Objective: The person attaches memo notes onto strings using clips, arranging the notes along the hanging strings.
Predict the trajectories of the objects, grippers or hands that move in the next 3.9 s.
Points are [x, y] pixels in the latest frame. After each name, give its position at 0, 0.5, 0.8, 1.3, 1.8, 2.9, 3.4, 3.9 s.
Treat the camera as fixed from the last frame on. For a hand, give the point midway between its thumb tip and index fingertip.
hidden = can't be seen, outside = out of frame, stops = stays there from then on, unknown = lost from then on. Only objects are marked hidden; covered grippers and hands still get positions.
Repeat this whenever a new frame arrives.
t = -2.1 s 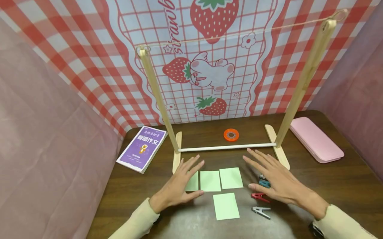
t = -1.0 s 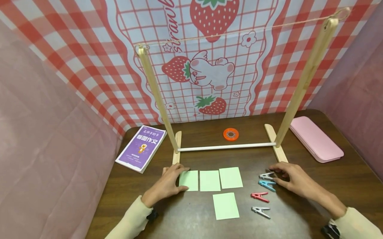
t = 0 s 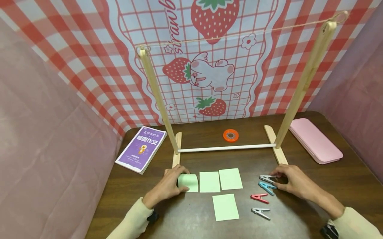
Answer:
green memo note: [188, 183] [188, 181] [188, 178] [188, 164] [186, 148] [174, 94] [170, 75] [169, 66]
gray clip: [267, 178] [266, 173] [264, 169] [252, 155] [236, 130] [199, 70] [181, 46] [166, 33]
left hand: [189, 182] [187, 175] [185, 174] [182, 163] [178, 150] [164, 102] [160, 85] [159, 77]
right hand: [271, 180] [270, 175] [264, 168] [254, 155] [235, 129] [199, 64] [180, 33] [164, 17]

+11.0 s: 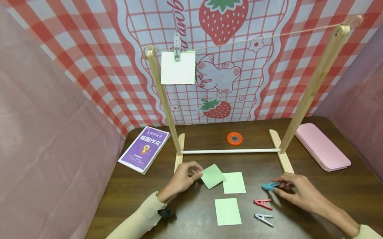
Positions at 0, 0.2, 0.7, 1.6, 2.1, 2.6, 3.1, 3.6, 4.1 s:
green memo note: [212, 176] [213, 172] [214, 160] [218, 126] [214, 92] [210, 77] [210, 70] [209, 70] [210, 66]
blue clip: [270, 186] [270, 183] [267, 166] [259, 131] [259, 97] [250, 70] [236, 46] [221, 30] [213, 31]
left hand: [203, 173] [202, 169] [202, 158] [200, 130] [196, 102] [192, 89] [194, 84] stops
right hand: [272, 186] [271, 183] [267, 165] [259, 130] [260, 95] [251, 65] [237, 38] [219, 20] [210, 19]

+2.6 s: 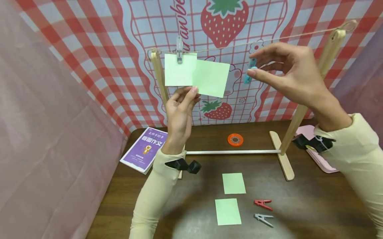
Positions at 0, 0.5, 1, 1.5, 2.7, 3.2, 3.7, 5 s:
green memo note: [211, 78] [211, 72] [210, 72] [211, 68] [212, 67] [210, 67] [209, 70] [209, 70]
blue clip: [250, 72] [236, 49] [221, 34] [214, 35] [209, 49] stops
left hand: [194, 89] [195, 85] [196, 86] [196, 84] [197, 82] [196, 84] [199, 96] [214, 164]
right hand: [251, 67] [237, 41] [220, 24] [212, 23] [204, 39] [206, 39] [224, 38] [273, 142]

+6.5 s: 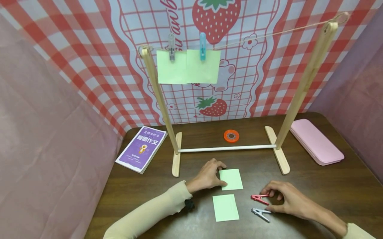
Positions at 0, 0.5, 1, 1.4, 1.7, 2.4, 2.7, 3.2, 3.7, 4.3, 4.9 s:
green memo note: [231, 179] [229, 179] [229, 179] [230, 179] [230, 173] [229, 146] [227, 132] [226, 108] [228, 83] [229, 68] [231, 64]
red clip: [260, 199] [259, 198] [260, 194] [261, 188] [261, 177] [260, 140] [260, 124] [255, 90] [252, 53] [242, 31] [233, 32]
left hand: [226, 176] [225, 177] [222, 172] [222, 174] [222, 170] [218, 148] [215, 136] [211, 115] [213, 94] [214, 84] [216, 81]
right hand: [262, 202] [262, 201] [264, 196] [262, 188] [262, 177] [263, 143] [261, 126] [257, 90] [257, 49] [244, 20] [232, 19]

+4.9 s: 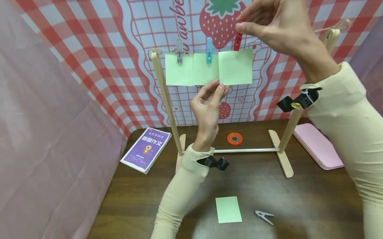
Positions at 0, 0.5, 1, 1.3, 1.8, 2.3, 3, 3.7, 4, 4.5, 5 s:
red clip: [239, 37] [238, 44] [237, 47] stops
left hand: [221, 83] [221, 82] [222, 82] [222, 82] [220, 86] [223, 112] [220, 156] [219, 193] [221, 197] [223, 200] [223, 202]
right hand: [238, 25] [238, 34] [237, 39] [234, 40] [239, 34] [261, 67] [268, 129] [266, 176] [261, 197] [262, 215] [264, 218]

